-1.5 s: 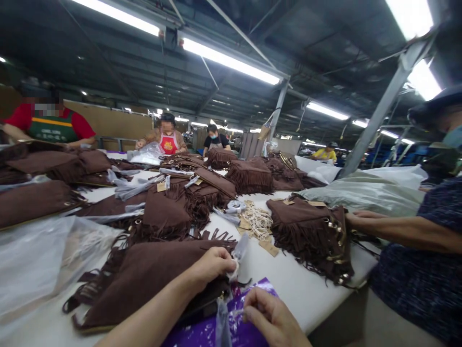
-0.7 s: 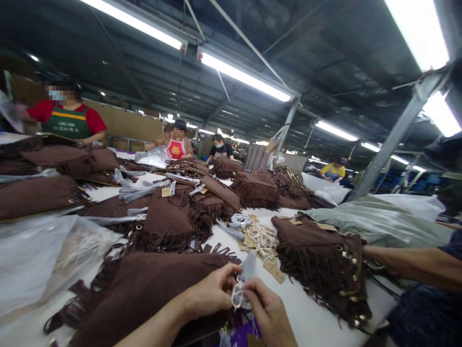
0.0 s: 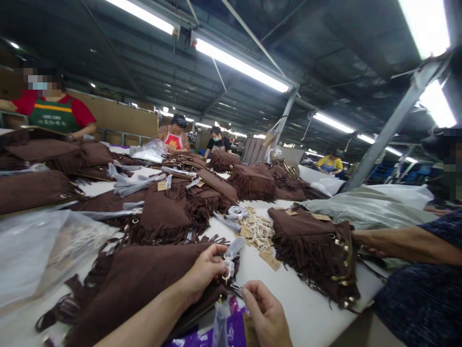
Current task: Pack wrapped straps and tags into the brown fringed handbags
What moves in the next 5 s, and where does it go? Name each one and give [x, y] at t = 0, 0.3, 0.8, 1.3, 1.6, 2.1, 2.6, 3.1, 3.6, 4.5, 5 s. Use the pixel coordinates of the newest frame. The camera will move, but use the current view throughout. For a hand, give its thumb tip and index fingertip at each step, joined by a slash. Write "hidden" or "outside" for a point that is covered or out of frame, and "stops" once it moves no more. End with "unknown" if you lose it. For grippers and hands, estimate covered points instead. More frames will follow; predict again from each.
brown paper tag with string: [250, 330] [246, 328] [244, 325] [243, 326] [239, 324] [242, 333] [242, 337] [245, 333] [249, 328] [241, 325] [236, 331]
left hand: [228, 271]/[228, 254] [228, 271]/[228, 254] [226, 271]/[227, 254] [224, 272]/[227, 253] [226, 273]/[228, 255] [228, 279]/[224, 268] [225, 297]/[219, 302] [225, 275]/[223, 276] [231, 293]/[232, 293] [224, 277]/[225, 274] [222, 267]/[222, 268]
right hand: [242, 288]/[242, 301] [237, 284]/[236, 295] [236, 282]/[236, 295] [234, 281]/[234, 295] [229, 280]/[227, 293] [228, 283]/[232, 300] [226, 285]/[231, 300] [234, 285]/[232, 293] [236, 277]/[233, 287] [231, 295]/[232, 295] outside/[224, 310]

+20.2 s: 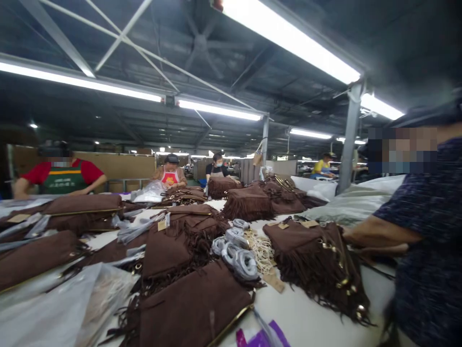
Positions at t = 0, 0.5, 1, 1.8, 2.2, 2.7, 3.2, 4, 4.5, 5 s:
brown fringed handbag: [191, 308] [191, 308] [191, 301] [201, 310] [199, 314] [199, 311] [196, 318] [205, 306] hidden hidden

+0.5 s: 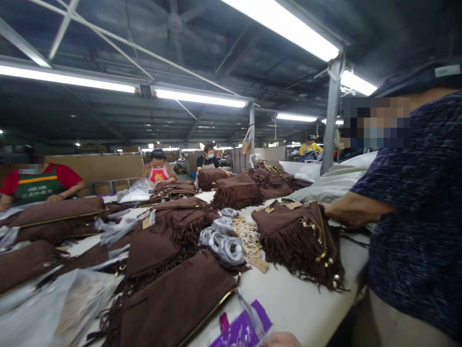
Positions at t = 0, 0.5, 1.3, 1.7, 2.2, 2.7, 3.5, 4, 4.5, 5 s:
brown fringed handbag: [177, 304] [175, 295] [187, 301] [186, 305] [185, 302] [182, 310] [191, 297] hidden hidden [187, 294]
coiled wrapped strap with gold clasp: hidden hidden hidden hidden hidden hidden [206, 237] [206, 237] [206, 240] [136, 291]

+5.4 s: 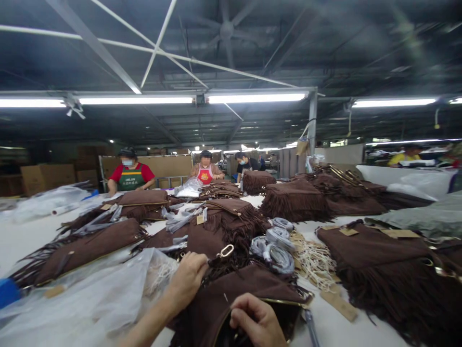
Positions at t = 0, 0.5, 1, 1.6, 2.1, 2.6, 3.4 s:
brown fringed handbag: [238, 302] [246, 307] [250, 307] [248, 306] [243, 313] [247, 309] [244, 315]
coiled wrapped strap with gold clasp: [193, 272] [202, 298] [197, 304] [189, 311] stops
left hand: [206, 265]/[205, 277] [214, 293]/[227, 284] [215, 299]/[227, 294] [234, 295]/[235, 301] [236, 290]/[235, 298] [238, 300]/[239, 312] [236, 304]/[235, 318]
right hand: [230, 311]/[233, 318] [232, 304]/[237, 317] [232, 301]/[238, 316] [233, 301]/[238, 317] [256, 297]/[251, 294] [245, 300]/[246, 296] [241, 304]/[244, 302]

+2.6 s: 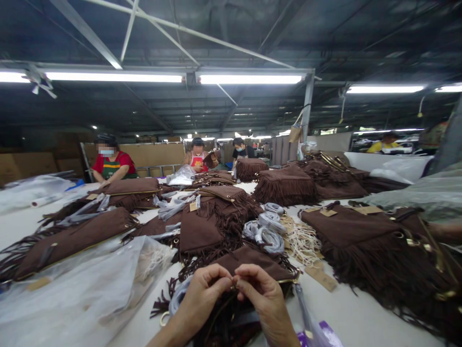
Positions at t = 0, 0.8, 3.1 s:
brown fringed handbag: [238, 289] [236, 294] [233, 299]
coiled wrapped strap with gold clasp: [182, 295] [182, 295] outside
left hand: [230, 281]/[230, 292] [228, 285]/[227, 297] [208, 295]/[217, 307]
right hand: [237, 281]/[237, 277] [233, 285]/[236, 282] [283, 322]/[278, 320]

